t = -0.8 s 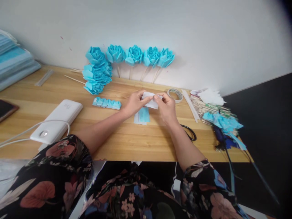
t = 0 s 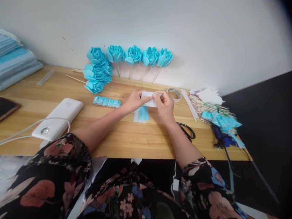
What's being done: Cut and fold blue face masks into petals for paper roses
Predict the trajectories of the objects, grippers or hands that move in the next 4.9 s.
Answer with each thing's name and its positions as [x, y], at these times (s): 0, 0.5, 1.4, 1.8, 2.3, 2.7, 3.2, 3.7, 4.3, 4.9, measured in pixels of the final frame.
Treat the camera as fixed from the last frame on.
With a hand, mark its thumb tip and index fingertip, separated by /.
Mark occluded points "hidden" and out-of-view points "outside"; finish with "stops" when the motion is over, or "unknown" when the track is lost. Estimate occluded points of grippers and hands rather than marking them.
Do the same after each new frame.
blue and white face mask piece: [149, 99] [146, 89] [142, 96] [142, 98] [142, 96] [142, 96] [144, 97] [140, 94] [141, 96] [142, 97]
left hand: [154, 96]/[149, 99] [150, 86]/[144, 92] [145, 99]/[143, 95] [145, 100]/[143, 96] [146, 101]/[143, 91] [141, 100]/[141, 88] [144, 96]/[143, 94] [141, 94]/[140, 98] [143, 96]/[140, 101] [144, 97]/[141, 102]
right hand: [155, 94]/[154, 95] [153, 97]/[154, 88] [148, 100]/[148, 100] [147, 100]/[150, 100] [147, 99]/[149, 91] [151, 97]/[149, 88] [146, 100]/[147, 90] [148, 101]/[148, 95] [147, 100]/[149, 102] [148, 99]/[150, 100]

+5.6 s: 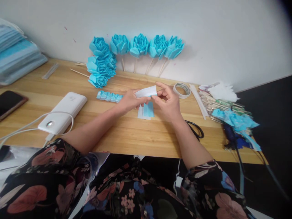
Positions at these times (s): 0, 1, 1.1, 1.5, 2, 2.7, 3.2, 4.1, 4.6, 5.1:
blue and white face mask piece: [146, 92] [151, 90] [150, 91] [151, 88] [153, 99] [155, 102] [147, 88] [147, 89] [148, 89] [150, 89]
left hand: [152, 99]/[148, 101] [147, 90]/[141, 93] [147, 89]/[141, 92] [152, 91]/[147, 98] [151, 99]/[145, 107] [153, 104]/[144, 109] [148, 90]/[146, 94] [150, 92]/[148, 97] [150, 93]/[149, 99] [152, 95]/[149, 101]
right hand: [152, 96]/[154, 83] [151, 96]/[152, 84] [150, 98]/[150, 86] [150, 96]/[151, 85] [151, 97]/[150, 89] [151, 95]/[152, 99] [156, 96]/[154, 84] [150, 97]/[149, 96] [153, 94]/[155, 95] [153, 94]/[156, 84]

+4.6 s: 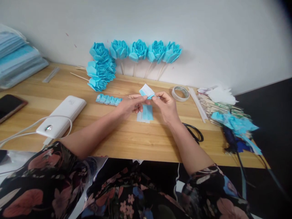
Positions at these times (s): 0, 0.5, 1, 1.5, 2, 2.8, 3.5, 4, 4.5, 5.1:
blue and white face mask piece: [147, 92] [149, 93] [149, 97] [151, 96] [150, 102] [147, 104] [148, 102] [146, 103] [147, 103] [152, 98]
right hand: [152, 97]/[154, 99] [152, 97]/[155, 88] [149, 100]/[151, 86] [148, 100]/[152, 86] [152, 97]/[154, 98] [153, 102]/[149, 101] [157, 94]/[151, 94] [149, 99]/[150, 106] [148, 102]/[150, 105] [152, 98]/[156, 103]

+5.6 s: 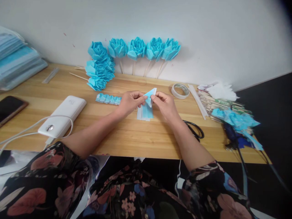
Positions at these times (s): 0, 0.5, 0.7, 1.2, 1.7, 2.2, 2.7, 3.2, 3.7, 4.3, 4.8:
blue and white face mask piece: [150, 97] [151, 97] [151, 97] [150, 97] [150, 97] [146, 93] [146, 92] [148, 92] [147, 93] [148, 100] [148, 101]
left hand: [148, 97]/[144, 102] [147, 94]/[144, 101] [145, 90]/[144, 98] [152, 98]/[144, 103] [152, 97]/[145, 102] [147, 91]/[141, 98] [147, 94]/[142, 99] [149, 95]/[143, 99] [150, 97]/[145, 102] [151, 104]/[144, 107] [151, 103]/[145, 106]
right hand: [151, 96]/[153, 102] [151, 96]/[154, 102] [151, 96]/[155, 102] [151, 96]/[154, 102] [149, 98]/[153, 103] [151, 97]/[150, 90] [149, 98]/[149, 99] [148, 98]/[151, 97] [147, 99]/[148, 90] [148, 99]/[149, 99] [150, 98]/[147, 99]

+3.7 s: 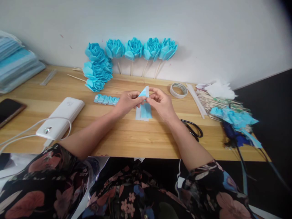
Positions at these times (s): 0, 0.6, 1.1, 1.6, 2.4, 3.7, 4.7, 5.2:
blue and white face mask piece: [145, 93] [146, 100] [146, 102] [145, 100] [145, 99] stops
left hand: [147, 98]/[143, 102] [149, 104]/[142, 108] [149, 103]/[143, 106] [150, 100]/[143, 104] [150, 99]/[142, 102] [148, 98]/[142, 102] stops
right hand: [145, 99]/[146, 90] [146, 100]/[147, 99] [148, 98]/[145, 100] [151, 98]/[142, 98] [152, 92]/[148, 94] [146, 99]/[149, 102] stops

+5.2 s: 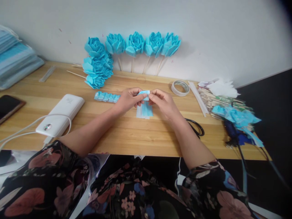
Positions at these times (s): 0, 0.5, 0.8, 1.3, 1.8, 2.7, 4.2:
left hand: [148, 95]/[144, 99] [146, 89]/[142, 97] [147, 89]/[142, 98] [149, 93]/[143, 98] [147, 95]/[143, 97] [147, 95]/[143, 98] [150, 99]/[145, 103]
right hand: [149, 95]/[150, 99] [149, 96]/[151, 99] [149, 96]/[151, 99] [150, 96]/[151, 99] [156, 91]/[154, 93] [178, 114]/[175, 115] [155, 98]/[148, 98]

